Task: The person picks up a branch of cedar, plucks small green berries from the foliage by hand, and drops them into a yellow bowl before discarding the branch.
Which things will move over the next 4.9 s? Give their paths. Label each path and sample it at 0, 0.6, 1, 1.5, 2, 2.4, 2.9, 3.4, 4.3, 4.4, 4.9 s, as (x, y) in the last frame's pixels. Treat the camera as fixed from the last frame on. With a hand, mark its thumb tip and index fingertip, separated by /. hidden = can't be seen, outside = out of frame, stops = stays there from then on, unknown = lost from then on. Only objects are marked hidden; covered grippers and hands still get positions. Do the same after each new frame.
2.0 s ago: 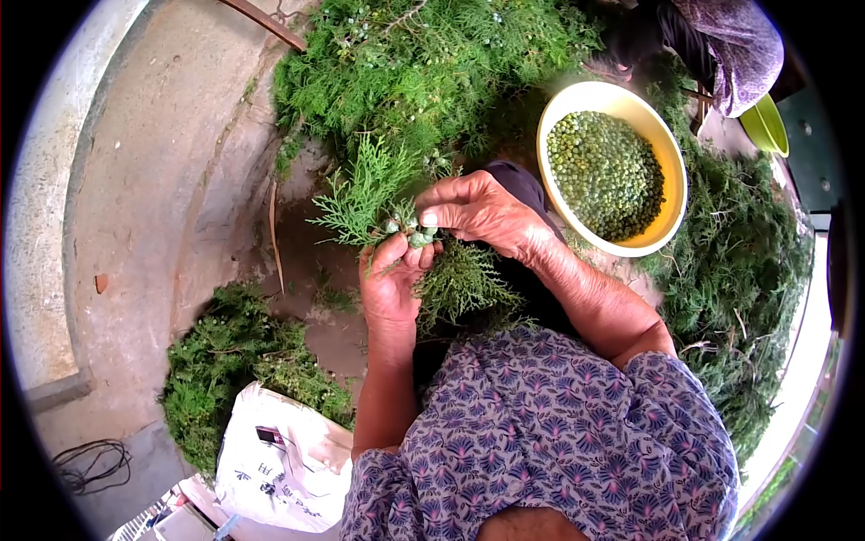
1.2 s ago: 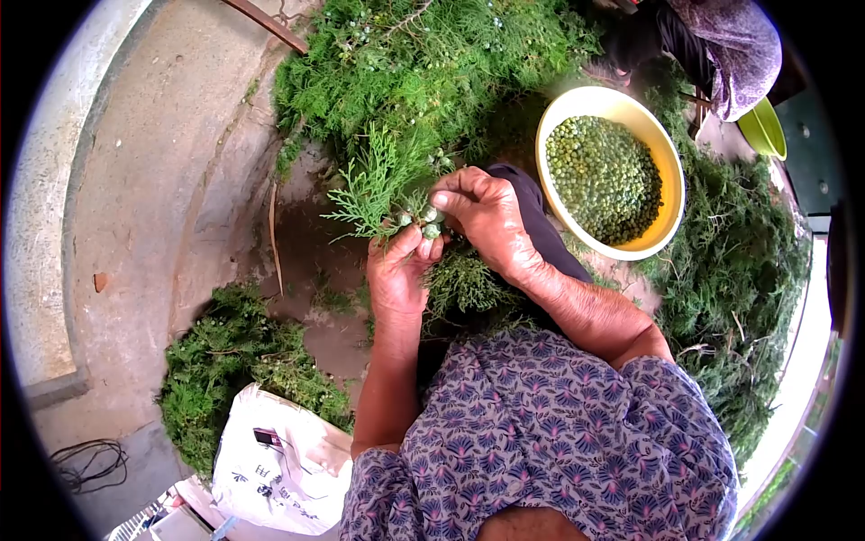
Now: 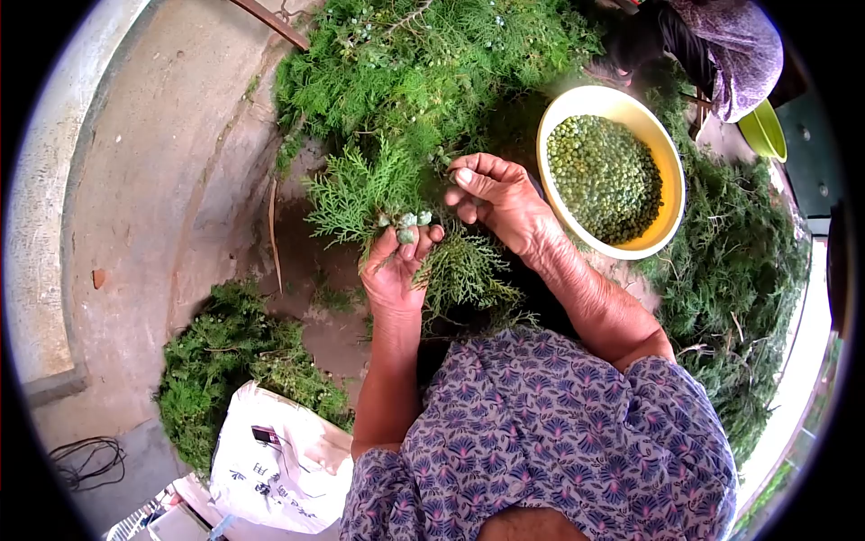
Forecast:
handful of small green berries: hidden hidden hidden (469, 209) (469, 199) (470, 191) (470, 181) (467, 186) (460, 196) (480, 182) hidden
left hand: (383, 227)/(398, 246) (379, 229)/(401, 235) (375, 228)/(397, 223) (375, 224)/(400, 232) (432, 231)/(420, 209) (440, 228)/(423, 214) (440, 222)/(425, 211) (445, 225)/(426, 213) (435, 223)/(416, 210) (434, 222)/(417, 208) (426, 222)/(431, 195)
right hand: (459, 171)/(452, 167) (437, 202)/(431, 198) (434, 213)/(421, 204) (454, 172)/(440, 177) (444, 182)/(432, 180) (437, 189)/(428, 183) (470, 164)/(462, 158) (441, 187)/(435, 183) (460, 176)/(452, 172) (487, 158)/(477, 153) (652, 156)/(655, 140)

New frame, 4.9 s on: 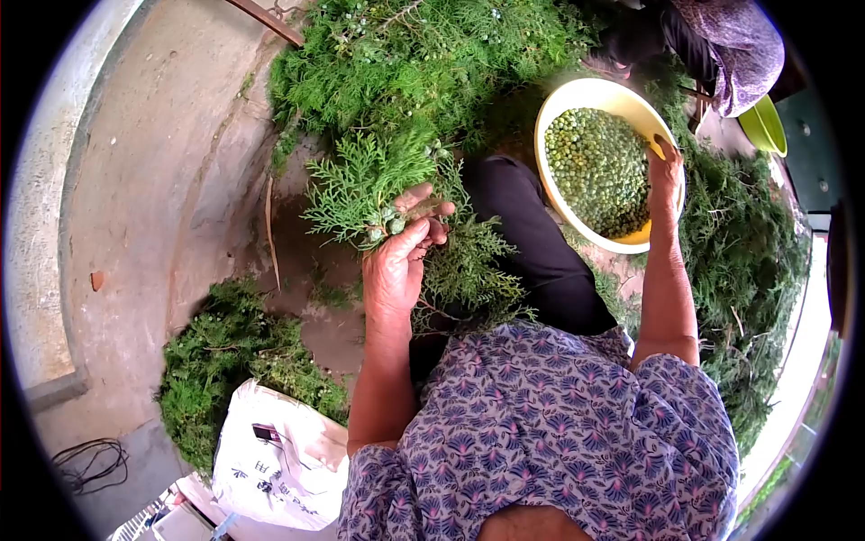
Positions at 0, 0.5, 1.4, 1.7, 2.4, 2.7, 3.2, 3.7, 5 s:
cedar branch: (422, 233) (424, 238) (432, 242) (433, 239) (443, 240) (442, 244) (440, 242) (441, 243) (437, 250)
left hand: (423, 217)/(427, 190) (451, 221)/(440, 190) (445, 218)/(437, 202) (448, 213)/(446, 205) (457, 223)/(452, 214) (457, 224)/(453, 214) (440, 216)/(437, 209) (449, 216)/(445, 208) (420, 242)/(419, 238)
right hand: (651, 149)/(655, 133) (470, 188)/(464, 177) (467, 209)/(460, 185) (471, 205)/(464, 182) (487, 168)/(477, 166) (469, 187)/(453, 200) (496, 178)/(488, 163) (460, 204)/(452, 200) (583, 149)/(581, 136)

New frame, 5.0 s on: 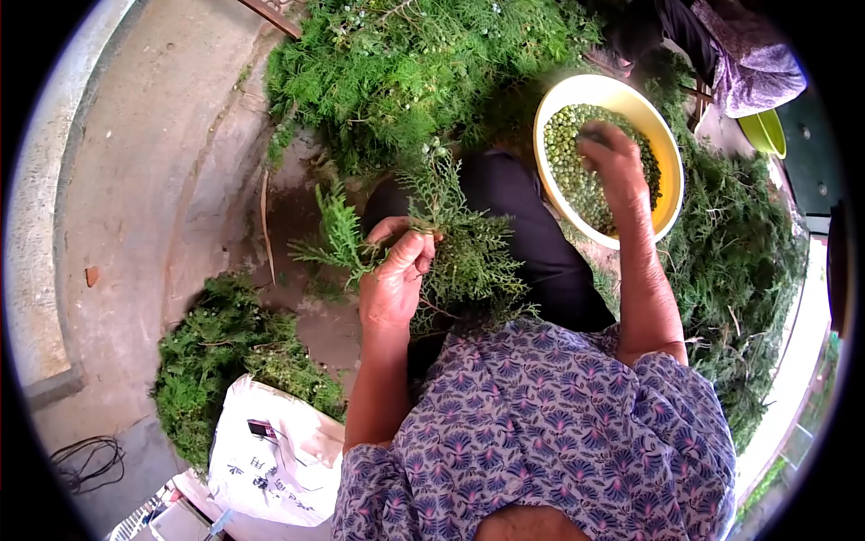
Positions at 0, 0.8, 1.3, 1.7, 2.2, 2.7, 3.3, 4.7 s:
cedar branch: (435, 243) (413, 257) (406, 257) (411, 257) (402, 259) (406, 251) (431, 241) (434, 252)
left hand: (418, 236)/(416, 231) (320, 273)/(328, 260) (318, 255)/(282, 240) (403, 237)/(385, 233) (394, 236)/(386, 230) (401, 209)/(375, 202) (395, 192)/(393, 182) (415, 196)/(402, 215)
right hand: (584, 144)/(582, 131) (460, 216)/(450, 199) (446, 268)/(426, 234) (455, 278)/(418, 248) (425, 232)/(414, 220) (432, 235)/(431, 221) (563, 157)/(559, 150) (434, 190)/(429, 177)

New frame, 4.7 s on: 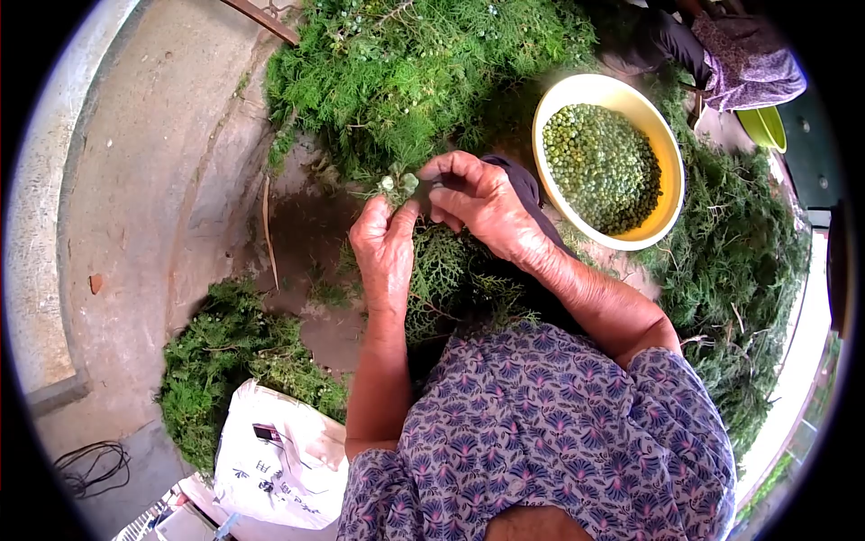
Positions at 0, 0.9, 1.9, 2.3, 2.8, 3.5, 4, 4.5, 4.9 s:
cedar branch: (432, 257) (433, 255) (450, 261) (435, 233) (380, 142) (332, 131) (313, 126) (317, 130) (318, 122)
left hand: (413, 201)/(401, 220) (423, 202)/(427, 203) (422, 208)/(416, 227) (404, 180)/(410, 169) (349, 103)/(357, 92) (314, 95)/(320, 94) (290, 92)/(296, 87) stops
right hand: (431, 195)/(427, 183) (441, 173)/(431, 167) (459, 182)/(455, 183) (636, 147)/(637, 134) (550, 43)/(540, 26) (313, 81)/(307, 78) (301, 67)/(294, 72) (309, 69)/(309, 76) (305, 64)/(310, 65)

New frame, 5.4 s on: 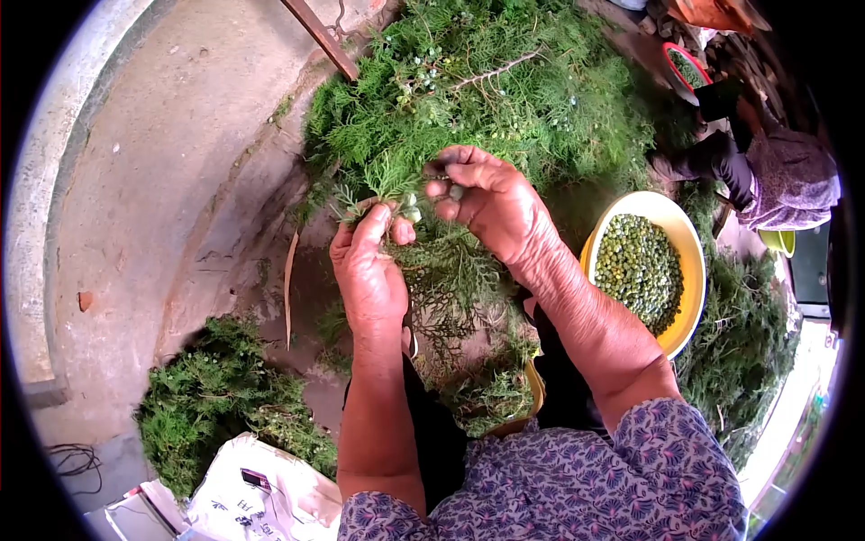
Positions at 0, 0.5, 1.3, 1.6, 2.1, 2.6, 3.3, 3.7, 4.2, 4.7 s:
cedar branch: (439, 268) (440, 271) (447, 274) (441, 274) (435, 270) (436, 266) (395, 278) (374, 351) (387, 482) (444, 477)
left hand: (380, 209)/(388, 203) (398, 211)/(401, 200) (413, 216)/(420, 217) (398, 207)/(406, 211) (392, 205)/(394, 207) (389, 206)/(394, 207) (319, 231)/(330, 239) (254, 307)/(278, 326) (196, 488)/(221, 509) (346, 502)/(365, 503)
right hand: (451, 158)/(440, 159) (425, 195)/(418, 195) (443, 173)/(428, 176) (440, 185)/(427, 180) (432, 200)/(419, 190) (435, 188)/(422, 182) (634, 182)/(632, 172) (698, 245)/(698, 246) (483, 355)/(476, 320) (518, 392)/(494, 335)

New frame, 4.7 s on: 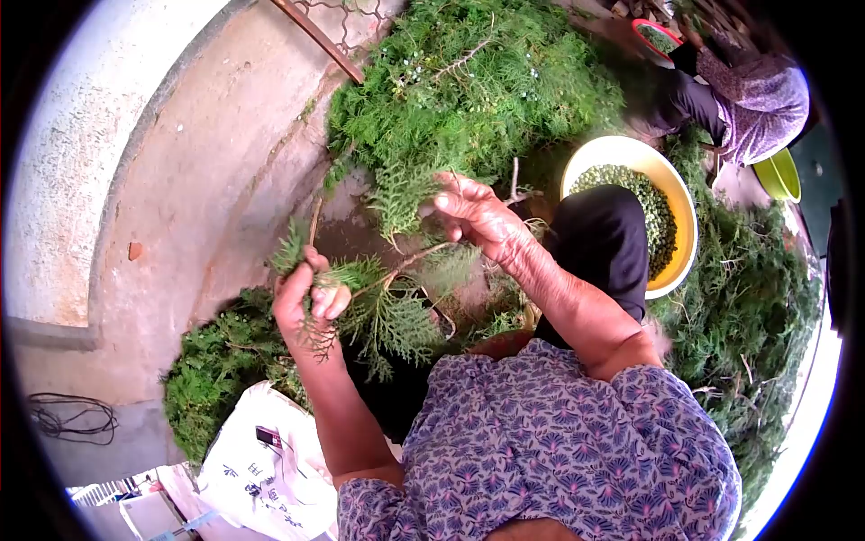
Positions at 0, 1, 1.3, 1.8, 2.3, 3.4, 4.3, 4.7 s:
cedar branch: (385, 275) (432, 296) (418, 295) (413, 302) (416, 301) (428, 286) (372, 208) (379, 178)
left hand: (302, 264)/(313, 255) (402, 266)/(410, 261) (423, 274)/(430, 272) (435, 282)/(438, 291) (442, 279)/(437, 295) (411, 270)/(420, 274) (317, 238)/(310, 218) (416, 250)/(388, 233)
right hand: (437, 197)/(427, 179) (469, 286)/(470, 254) (476, 255)/(472, 244) (443, 267)/(451, 271) (448, 276)/(443, 255) (634, 167)/(636, 155) (480, 252)/(496, 250) (469, 238)/(477, 247)

